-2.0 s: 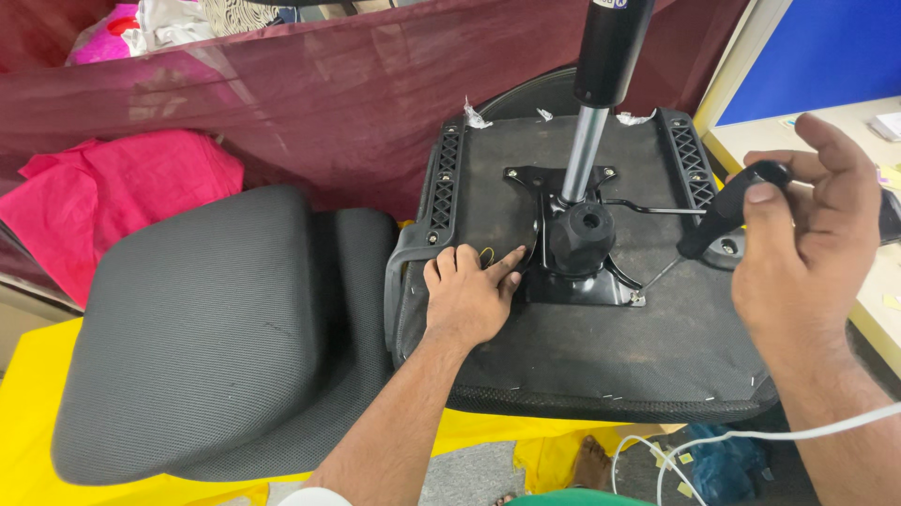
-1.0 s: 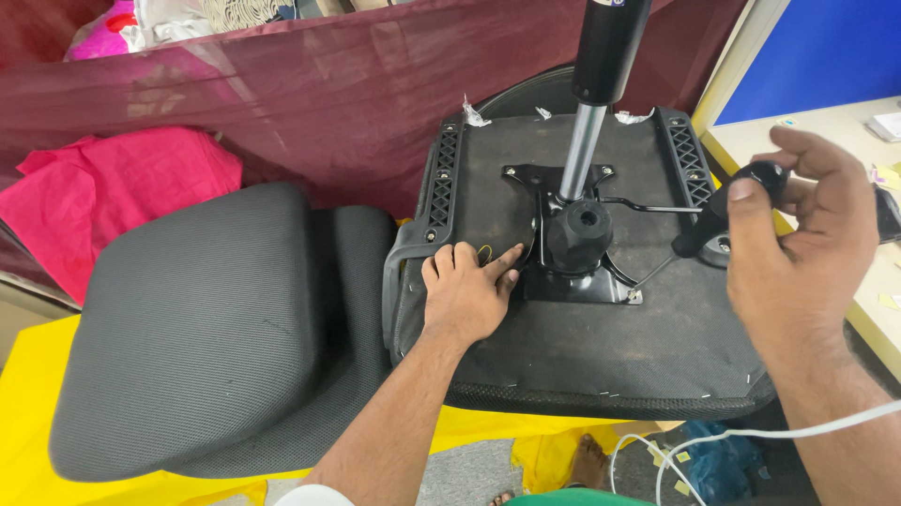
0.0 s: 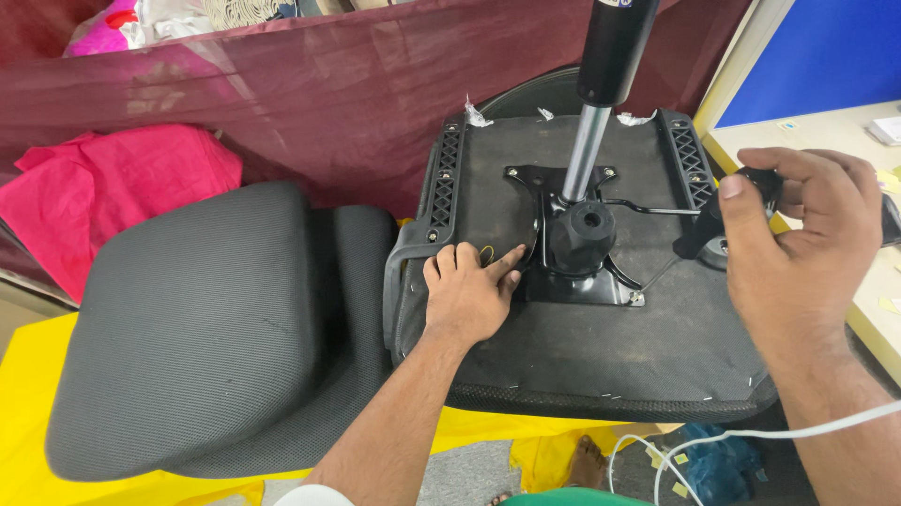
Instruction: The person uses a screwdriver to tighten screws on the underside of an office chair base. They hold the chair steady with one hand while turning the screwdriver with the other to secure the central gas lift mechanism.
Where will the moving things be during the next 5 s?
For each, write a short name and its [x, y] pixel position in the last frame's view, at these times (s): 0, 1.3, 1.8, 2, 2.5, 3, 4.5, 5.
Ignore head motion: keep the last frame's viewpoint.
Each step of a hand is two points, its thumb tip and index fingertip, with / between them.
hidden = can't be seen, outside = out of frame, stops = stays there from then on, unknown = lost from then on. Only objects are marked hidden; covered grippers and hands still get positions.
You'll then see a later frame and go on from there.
black-handled screwdriver: [705, 228] [708, 218] [712, 223] [706, 226] [712, 223] [704, 225] [738, 227] [740, 229]
small silver screw: [636, 298] [636, 295] [637, 295] [637, 295] [638, 296] [636, 299] [681, 295] [683, 294]
right hand: [729, 180]/[747, 165] [759, 177]/[759, 136] [769, 183]/[777, 150] [742, 176]/[764, 153] [759, 191]/[770, 159] [754, 190]/[777, 151] [754, 192]/[786, 164] [743, 189]/[789, 164]

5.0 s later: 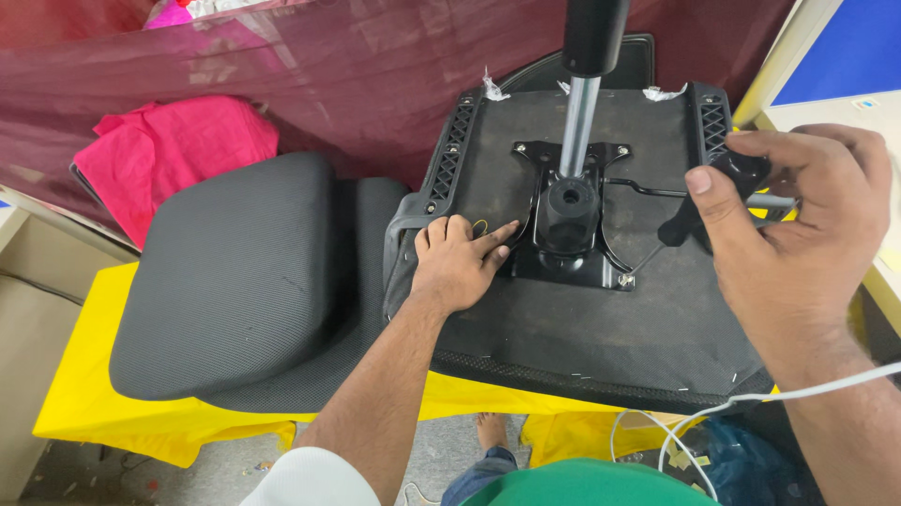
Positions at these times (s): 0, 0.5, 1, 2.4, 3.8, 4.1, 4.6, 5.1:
black-handled screwdriver: [688, 215] [697, 214] [692, 212] [687, 212] [677, 204] [670, 211] [692, 213] [688, 210]
small silver screw: [625, 281] [630, 279] [628, 279] [618, 282] [611, 282] stops
right hand: [693, 172]/[745, 145] [705, 164]/[757, 136] [695, 180]/[742, 142] [720, 169]/[765, 127] [731, 153]/[734, 120] [686, 161]/[718, 140] [727, 179]/[763, 144] [713, 182]/[762, 129]

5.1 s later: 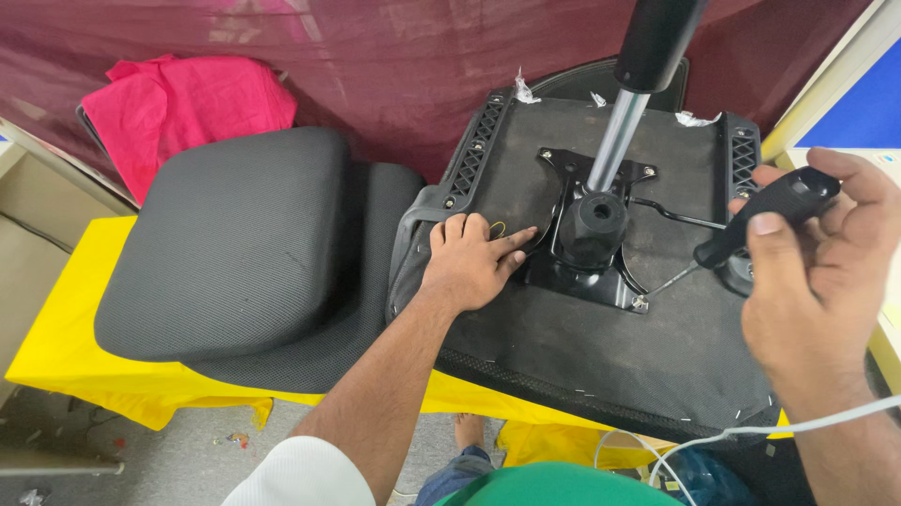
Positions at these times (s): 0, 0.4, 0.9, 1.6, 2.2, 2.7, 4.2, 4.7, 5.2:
black-handled screwdriver: [734, 238] [743, 224] [713, 239] [645, 293] [644, 295] [646, 287] [524, 287] [520, 275] [511, 261]
left hand: [522, 257]/[530, 234] [522, 255]/[532, 230] [524, 256]/[534, 231] [524, 257]/[532, 232] [524, 255]/[532, 233] [525, 258]/[535, 232] [515, 261]/[527, 236] [509, 271]/[525, 240] [495, 259]/[499, 224]
right hand: [765, 212]/[826, 165] [707, 238]/[719, 209] [676, 263]/[697, 256] [637, 310]/[660, 301] [635, 311]/[658, 297] [653, 304]/[656, 286] [517, 303]/[530, 282] [517, 289]/[529, 266] [518, 275]/[523, 254]

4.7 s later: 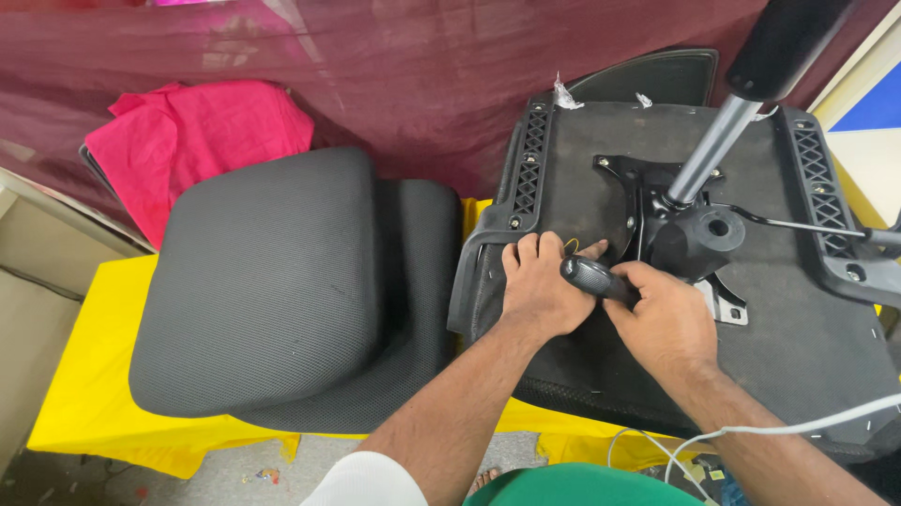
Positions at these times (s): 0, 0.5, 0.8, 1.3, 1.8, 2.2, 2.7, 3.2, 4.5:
black-handled screwdriver: [607, 284] [596, 269] [595, 266] [594, 264] [745, 242] [883, 165] [863, 98] [833, 83] [793, 74]
left hand: [593, 280]/[604, 246] [580, 269]/[575, 232] [581, 269]/[569, 259] [585, 271]/[563, 249] [593, 271]/[570, 240] [583, 268]/[563, 244] [589, 266]/[573, 238] [593, 261]/[578, 235] [599, 262]/[584, 236]
right hand: [607, 299]/[616, 274] [606, 284]/[608, 261] [599, 277]/[605, 258] [597, 283]/[603, 253] [742, 273]/[728, 242] outside/[894, 140] [835, 103]/outside [812, 99]/outside [766, 87]/[855, 2]

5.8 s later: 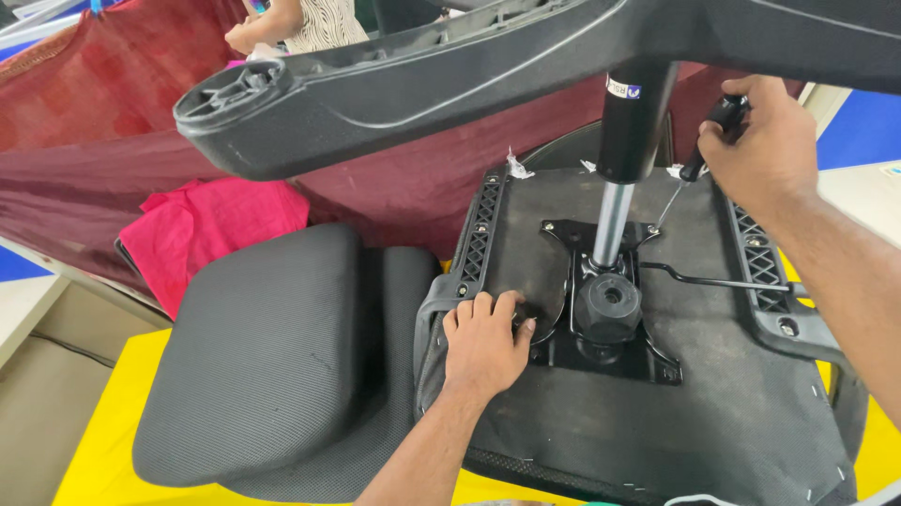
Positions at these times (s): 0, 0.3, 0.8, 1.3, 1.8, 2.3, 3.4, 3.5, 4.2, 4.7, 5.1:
black-handled screwdriver: [704, 149] [701, 154] [690, 153] [686, 156] [683, 165] [678, 166] [678, 166] [678, 170] [676, 173] [671, 175] [668, 172]
right hand: [705, 131]/[734, 100] [704, 113]/[723, 110] [711, 121]/[713, 99] [702, 119]/[707, 103] [693, 120]/[705, 117] [688, 128]/[700, 116] [700, 121]/[701, 113] [688, 129]/[709, 117] [691, 129]/[695, 122] [680, 132]/[692, 123] [685, 127]/[691, 115]

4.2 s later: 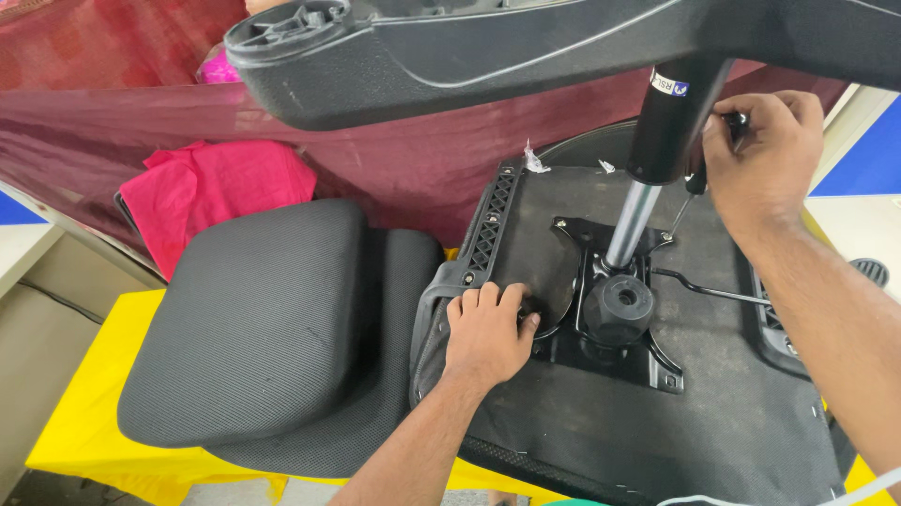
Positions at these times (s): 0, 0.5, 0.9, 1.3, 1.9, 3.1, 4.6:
right hand: [720, 128]/[726, 122] [709, 131]/[722, 122] [716, 125]/[725, 113] [737, 137]/[758, 104] [741, 138]/[746, 114] [732, 133]/[732, 117] [730, 133]/[744, 104]

